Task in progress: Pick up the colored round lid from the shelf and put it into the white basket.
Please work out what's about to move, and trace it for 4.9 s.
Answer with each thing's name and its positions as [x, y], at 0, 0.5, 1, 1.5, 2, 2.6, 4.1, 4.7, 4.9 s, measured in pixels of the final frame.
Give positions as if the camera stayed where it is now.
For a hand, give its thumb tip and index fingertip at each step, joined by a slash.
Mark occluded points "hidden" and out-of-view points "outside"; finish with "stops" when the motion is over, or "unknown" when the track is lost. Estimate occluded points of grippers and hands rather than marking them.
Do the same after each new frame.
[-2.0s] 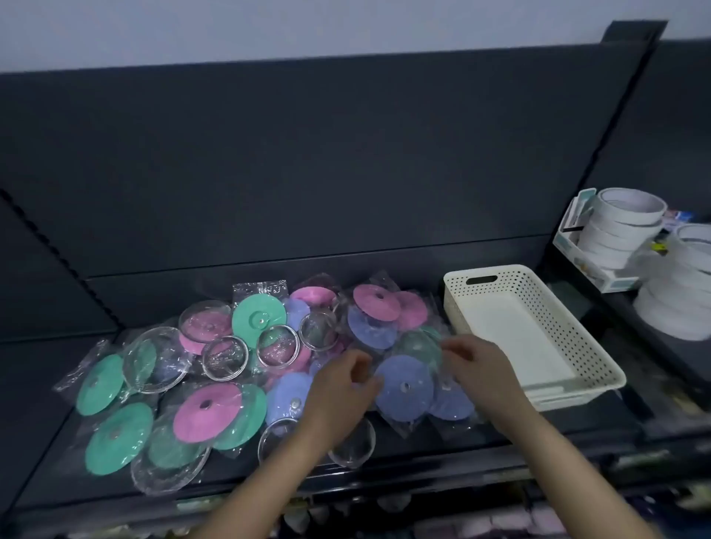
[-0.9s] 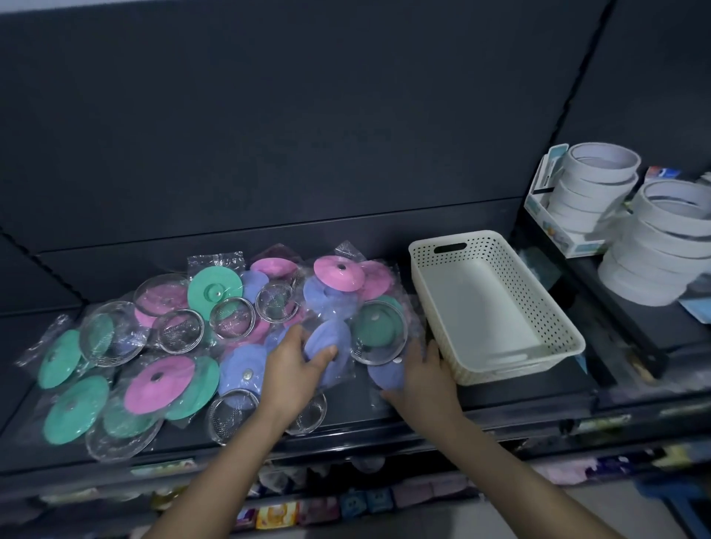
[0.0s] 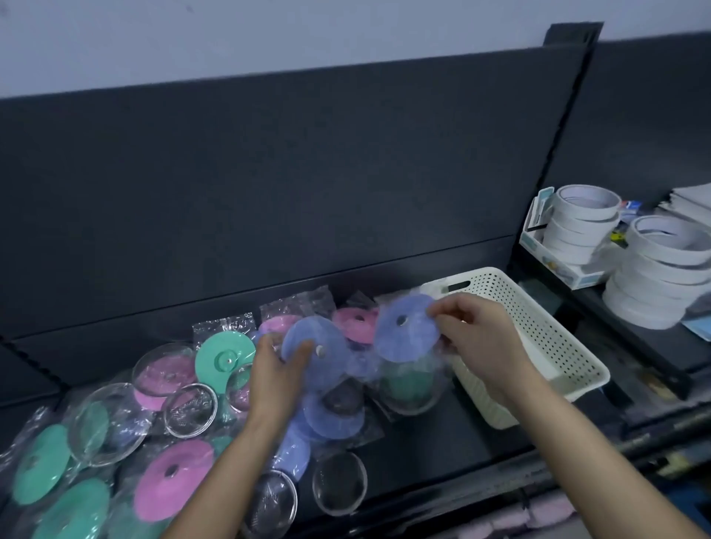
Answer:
blue round lid in plastic wrap: [315, 351] [284, 349] [252, 346] [274, 342] [379, 317] [466, 316] [453, 322] stops
blue round lid in plastic wrap: [405, 328] [283, 350] [251, 347] [275, 342] [386, 320] [473, 318] stops
pair of wrapped pink and blue lids: [357, 333] [357, 333] [349, 334] [362, 306] [464, 280] [512, 293] [475, 310] [486, 314] [486, 314]
left hand: [315, 338]/[298, 341] [299, 345]/[264, 331] [262, 337]/[232, 331] [287, 333]/[259, 330] [390, 310]/[362, 299] [478, 303]/[435, 277] [435, 318]/[426, 309] [358, 335]/[358, 326] [338, 339]/[334, 327]
right hand: [444, 322]/[425, 314] [339, 339]/[347, 317] [315, 372]/[348, 314] [367, 318]/[367, 302] [472, 292]/[462, 263] [525, 310]/[515, 287] [498, 325]/[470, 290] [397, 338]/[394, 325] [383, 330]/[402, 319]

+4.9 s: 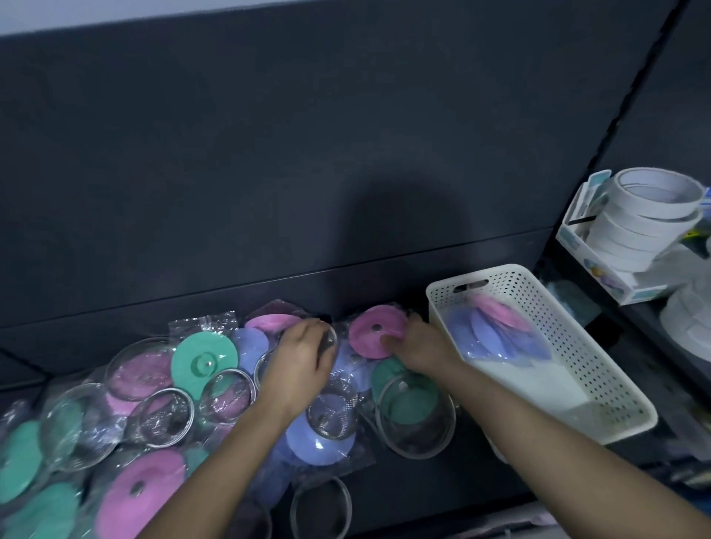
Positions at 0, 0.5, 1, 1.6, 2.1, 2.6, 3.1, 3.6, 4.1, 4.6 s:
pink round lid in plastic wrap: [378, 331] [363, 324] [355, 289] [315, 315] [274, 312] [278, 313] [289, 313] [349, 299] [421, 308] [437, 314]
pink round lid in plastic wrap: [272, 322] [272, 322] [292, 307] [284, 309] [242, 319] [244, 320] [255, 316] [307, 299] [373, 303] [388, 309]
bunch of one blue and two pink wrapped lids: hidden hidden [360, 353] [360, 353] [363, 347] [364, 342] [382, 296] [468, 270] [559, 312] [522, 361]
left hand: [328, 348]/[326, 332] [306, 346]/[295, 316] [269, 297]/[266, 308] [304, 317]/[272, 285] [262, 316]/[224, 303] [266, 316]/[227, 304] [277, 313]/[235, 302] [333, 300]/[297, 283] [408, 307]/[368, 284] [422, 312]/[380, 288]
right hand: [384, 335]/[408, 321] [372, 336]/[382, 322] [375, 298]/[372, 293] [347, 301]/[348, 303] [354, 352]/[391, 330] [372, 341]/[379, 328] [387, 283]/[404, 277] [483, 258]/[494, 260] [573, 289]/[593, 291] [532, 344]/[551, 341]

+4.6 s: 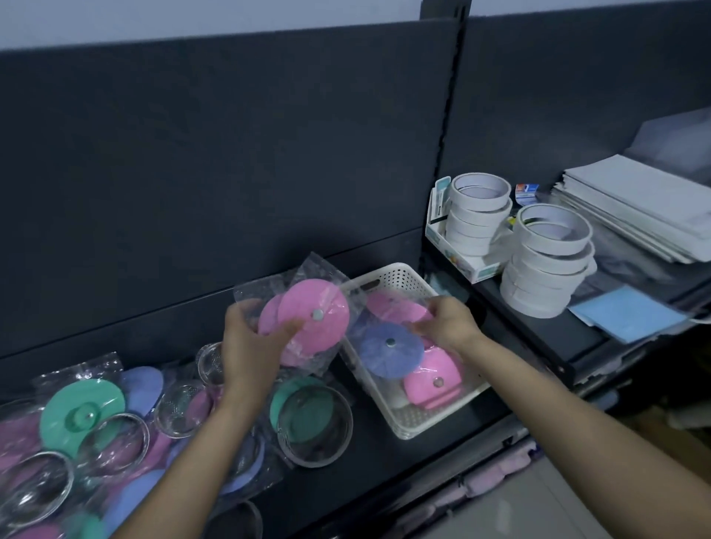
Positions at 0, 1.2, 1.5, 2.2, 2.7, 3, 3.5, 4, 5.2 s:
pink round lid in plastic wrap: [313, 315] [428, 375] [421, 383] stops
pink round lid in plastic wrap: [274, 319] [400, 363] [388, 365] stops
bunch of one blue and two pink wrapped lids: [405, 345] [403, 316] [392, 317] stops
green round lid in plastic wrap: [301, 408] [301, 408] [301, 408] [301, 408] [301, 408] [301, 408] [301, 408] [302, 409] [133, 400]
large round metal strainer: [314, 425] [314, 425] [314, 425] [314, 425] [314, 425] [316, 429] [317, 404] [330, 411] [335, 411]
small round metal strainer: [234, 447] [234, 447] [234, 447] [234, 447] [234, 447] [239, 444] [225, 360] [234, 348] [234, 348]
left hand: [303, 316]/[264, 301] [416, 368]/[407, 325] [393, 348]/[373, 316] [339, 353]/[329, 319] [228, 411]/[230, 390] [232, 476]/[237, 423] [256, 418]/[248, 375] [302, 398]/[289, 392] [125, 391]/[94, 430]
right hand: [411, 328]/[423, 322] [415, 322]/[417, 309] [397, 383]/[389, 316] [368, 337]/[373, 300] [278, 385]/[272, 363] [292, 441]/[288, 406] [289, 405]/[288, 359] [300, 418]/[308, 383] [282, 393]/[278, 370]

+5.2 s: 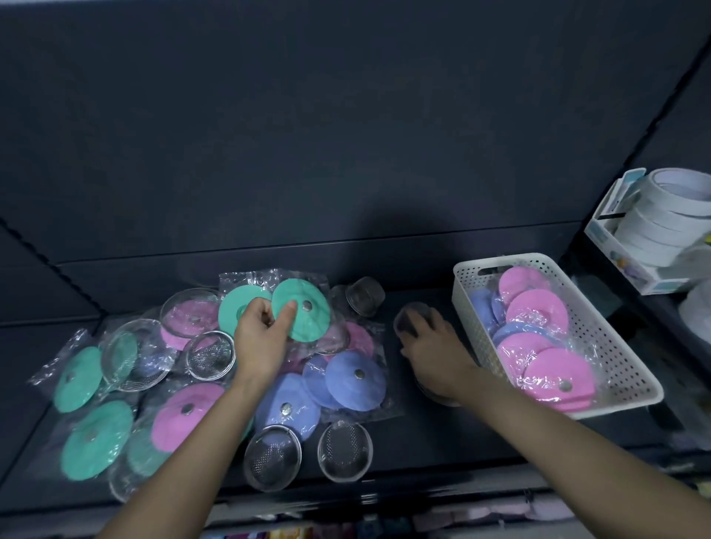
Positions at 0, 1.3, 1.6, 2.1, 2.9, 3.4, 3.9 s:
green round lid in plastic wrap: [301, 310] [268, 306] [274, 306] [295, 244] [506, 278] [523, 297] [524, 299]
green round lid in plastic wrap: [241, 308] [260, 299] [268, 299] [293, 263] [495, 311] [515, 312] [512, 312]
pair of wrapped blue and pink lids: [355, 367] [358, 311] [366, 304] [405, 267] [576, 311] [578, 336] [566, 344]
left hand: [292, 302]/[271, 324] [253, 289]/[241, 308] [259, 290]/[247, 308] [280, 239]/[275, 244] [484, 266]/[478, 273] [521, 306]/[490, 258] [528, 307]/[496, 266]
right hand: [404, 347]/[400, 326] [373, 306]/[373, 305] [386, 297]/[383, 303] [427, 263]/[427, 276] [578, 306]/[592, 311] [572, 315]/[583, 322] [555, 312]/[555, 314]

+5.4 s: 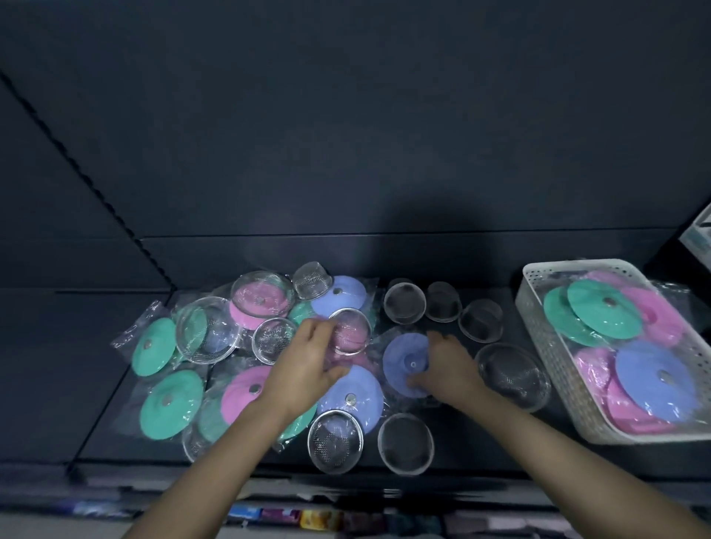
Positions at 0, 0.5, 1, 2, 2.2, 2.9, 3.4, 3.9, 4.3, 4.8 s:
blue round lid in plastic wrap: [409, 365] [455, 330] [437, 325] [366, 300] [348, 300] [366, 278] [416, 278] [379, 325] [369, 328] [392, 306]
blue round lid in plastic wrap: [351, 399] [351, 399] [358, 398] [281, 306] [264, 317] [287, 366] [258, 358] [267, 382] [254, 365] [259, 310]
blue round lid in plastic wrap: [339, 297] [339, 297] [339, 297] [339, 297] [330, 302] [352, 292] [398, 265] [345, 325] [338, 326] [356, 298]
pink round lid in plastic wrap: [246, 395] [246, 395] [246, 395] [246, 395] [246, 395] [246, 395] [246, 395] [194, 439] [194, 434] [202, 370]
small round metal strainer: [348, 331] [399, 335] [391, 342] [391, 342] [391, 342] [391, 342] [391, 342] hidden hidden hidden
left hand: [349, 366]/[339, 317] [379, 347]/[394, 319] [351, 410]/[371, 357] [289, 302]/[278, 297] [273, 315]/[265, 307] [294, 367]/[287, 362] [270, 358]/[270, 354] [275, 391]/[252, 372] [261, 381]/[243, 365] [270, 328]/[250, 308]
right hand: [409, 379]/[425, 348] [475, 331]/[474, 332] [460, 329]/[462, 326] [389, 307]/[386, 312] [362, 307]/[362, 309] [362, 285]/[365, 284] [408, 291]/[419, 283] [376, 327]/[380, 320] [353, 335]/[366, 330] [379, 311]/[378, 303]

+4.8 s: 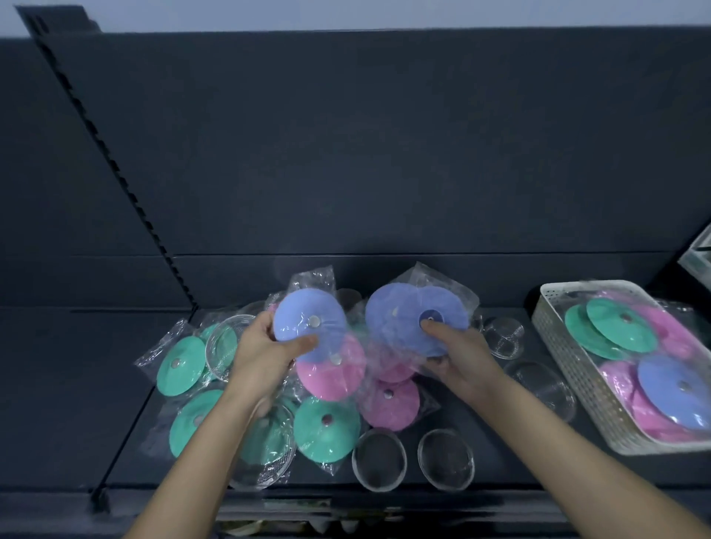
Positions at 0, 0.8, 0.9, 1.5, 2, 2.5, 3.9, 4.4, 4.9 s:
blue round lid in plastic wrap: [432, 321] outside outside outside outside outside outside stops
blue round lid in plastic wrap: [310, 323] [533, 292] [557, 291] [583, 295] [602, 300] [570, 284] [685, 333] [687, 310] [682, 343]
blue round lid in plastic wrap: [391, 315] [640, 315] [659, 320] [659, 362] [664, 371] [648, 355] hidden hidden hidden
pink round lid in plastic wrap: [331, 366] [569, 337] [595, 336] [631, 336] [654, 339] [622, 318] [681, 356] [708, 347] [701, 371]
left hand: [317, 343]/[298, 322] [538, 305]/[514, 277] [561, 305]/[537, 275] [592, 304]/[560, 284] [610, 309]/[580, 288] [581, 290]/[548, 279] [676, 321]/[670, 322] [677, 301]/[683, 300] [649, 332]/[653, 332]
right hand: [419, 326]/[415, 319] [681, 327]/[678, 324] [701, 334]/[700, 328] outside/[699, 352] [669, 364]/[681, 378] [631, 369]/[662, 334] outside/[701, 350] outside/[704, 348] outside/[708, 367]

